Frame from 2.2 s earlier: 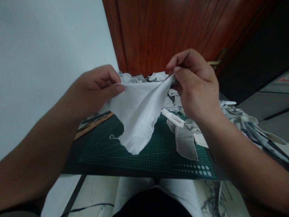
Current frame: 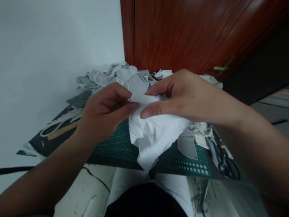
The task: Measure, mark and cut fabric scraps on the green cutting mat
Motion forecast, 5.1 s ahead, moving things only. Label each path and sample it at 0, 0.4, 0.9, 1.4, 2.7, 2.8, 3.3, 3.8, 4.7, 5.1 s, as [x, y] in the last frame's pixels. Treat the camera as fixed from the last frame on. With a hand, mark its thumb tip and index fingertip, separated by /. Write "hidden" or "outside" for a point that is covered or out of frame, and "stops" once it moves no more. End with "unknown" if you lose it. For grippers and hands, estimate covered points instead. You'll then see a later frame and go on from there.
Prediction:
light grey fabric strip: [154, 130] [158, 103] [145, 85] [137, 143] [142, 133] stops
wooden ruler: [67, 129] [67, 129] [67, 129] [67, 129] [94, 118] [95, 117] [148, 143] [145, 141] [137, 137] [138, 135]
left hand: [137, 107]/[131, 103] [141, 123]/[140, 118] [95, 89]/[85, 83] [103, 144]/[110, 138] unknown
right hand: [138, 108]/[144, 98] [153, 61]/[153, 64] [216, 54]/[216, 57] [172, 162]/[167, 155] [141, 151]/[146, 133] [141, 150]/[146, 132] unknown

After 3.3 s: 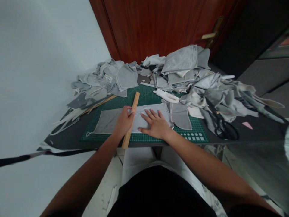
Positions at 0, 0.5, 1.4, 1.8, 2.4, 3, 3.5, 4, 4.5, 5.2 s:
black tailor's scissors: [221, 121] [221, 121] [221, 121] [221, 121] [221, 121] [223, 119] [181, 103] [178, 107] stops
pink tailor's chalk: [247, 125] [247, 125] [247, 125] [247, 125] [247, 125] [247, 125] [247, 125] [247, 125] [199, 123] [140, 121]
left hand: [133, 113]/[132, 109] [116, 122]/[118, 114] [132, 124]/[137, 116] [131, 123]/[134, 115] [131, 121]/[134, 116] [130, 122]/[133, 115] [130, 122]/[133, 116] [129, 121]/[133, 116] [129, 121]/[133, 116] [128, 124]/[134, 117]

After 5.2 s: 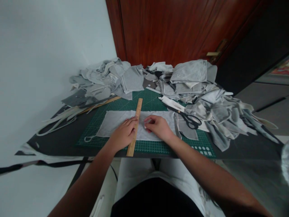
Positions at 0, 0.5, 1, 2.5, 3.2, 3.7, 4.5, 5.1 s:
pink tailor's chalk: [147, 128] [142, 127] [138, 127] [139, 128] [138, 126] [138, 122] [140, 111] [142, 118]
left hand: [134, 129]/[139, 122] [131, 131]/[140, 122] [135, 136]/[139, 124] stops
right hand: [146, 125]/[144, 123] [142, 130]/[140, 128] [138, 130]/[136, 126] [139, 131]/[136, 127] [138, 130]/[136, 127] [139, 125]/[137, 122] [140, 115]/[138, 113] [141, 120]/[140, 119]

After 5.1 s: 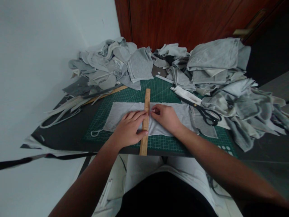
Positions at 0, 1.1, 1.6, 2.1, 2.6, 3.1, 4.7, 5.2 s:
pink tailor's chalk: [153, 111] [150, 115] [149, 130] [149, 139] [150, 127] [149, 135] [276, 143] [275, 146]
left hand: [146, 131]/[149, 116] [145, 128]/[149, 116] [145, 128]/[149, 116] [144, 128]/[149, 116] [145, 128]/[149, 116] [144, 128]/[149, 116] [125, 114]/[126, 109] [115, 117]/[117, 111]
right hand: [152, 113]/[151, 112] [150, 118]/[147, 116] [149, 133]/[146, 130] [150, 141]/[146, 138] [149, 130]/[146, 127] [149, 139]/[145, 136] [282, 144]/[283, 140] [202, 118]/[202, 112]

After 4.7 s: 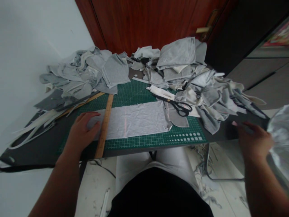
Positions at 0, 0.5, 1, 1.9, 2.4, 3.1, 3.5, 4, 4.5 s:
black tailor's scissors: [176, 104] [172, 103] [174, 105] [130, 195] [123, 184] [123, 180] [123, 179] [124, 173] [118, 178]
left hand: [97, 122]/[99, 116] [82, 127]/[84, 121] [91, 131]/[93, 125] [110, 142]/[108, 144] [118, 142]/[118, 140] [119, 141]/[120, 142] stops
right hand: [237, 123]/[239, 120] [173, 113]/[174, 107] [182, 114]/[180, 110] outside [111, 211]/[120, 212] [110, 202]/[118, 209] [108, 200]/[120, 207] [108, 189]/[117, 200] [108, 204]/[112, 202]

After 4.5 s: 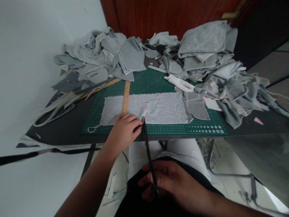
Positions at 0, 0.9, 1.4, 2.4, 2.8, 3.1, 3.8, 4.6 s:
black tailor's scissors: [149, 157] [150, 153] [150, 147] [147, 141] [148, 137] [147, 135] [146, 130] [145, 124]
right hand: [148, 177]/[142, 178] [147, 170]/[143, 170] [144, 158]/[142, 164] [140, 150]/[142, 155] [141, 143]/[143, 151] [141, 142]/[142, 149] [139, 134]/[141, 142] [138, 125]/[140, 135]

